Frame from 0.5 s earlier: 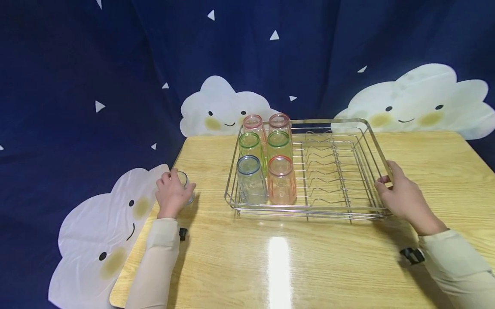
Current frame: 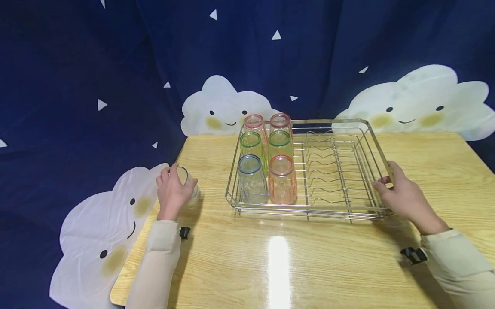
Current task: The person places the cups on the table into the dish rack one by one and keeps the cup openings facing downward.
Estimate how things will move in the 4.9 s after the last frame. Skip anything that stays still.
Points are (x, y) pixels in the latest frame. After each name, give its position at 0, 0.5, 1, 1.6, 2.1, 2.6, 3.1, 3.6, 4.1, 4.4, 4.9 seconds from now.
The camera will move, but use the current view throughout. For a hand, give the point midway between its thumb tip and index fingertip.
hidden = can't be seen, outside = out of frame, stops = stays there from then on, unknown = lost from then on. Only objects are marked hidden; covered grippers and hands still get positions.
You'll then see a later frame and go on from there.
clear blue glass cup: (185, 184) (189, 171) (206, 172) (218, 176) (238, 181) (256, 189) (279, 193) (290, 199) (300, 193) (316, 180) (351, 154)
left hand: (189, 170) (190, 159) (201, 160) (209, 164) (230, 169) (248, 178) (269, 184) (278, 190) (270, 179) (236, 154) (231, 161)
right hand: (381, 169) (381, 169) (383, 169) (383, 169) (387, 167) (385, 159) (317, 193) (304, 201) (313, 195) (330, 184) (361, 159)

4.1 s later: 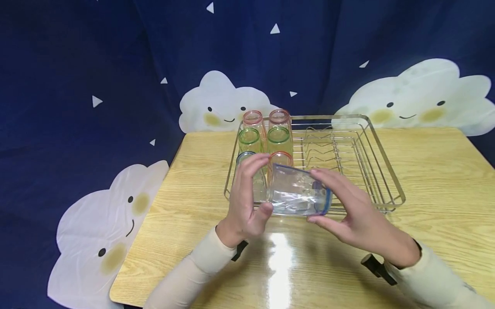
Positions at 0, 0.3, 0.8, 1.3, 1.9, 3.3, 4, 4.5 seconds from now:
clear blue glass cup: (299, 191) (316, 178) (351, 151) (362, 140) (366, 130) (353, 134) (347, 143) (347, 142)
left hand: (269, 177) (234, 151) (230, 158) (232, 162) stops
right hand: (312, 193) (330, 182) (361, 157) (377, 146) (377, 128) (358, 126) (354, 131) (354, 131)

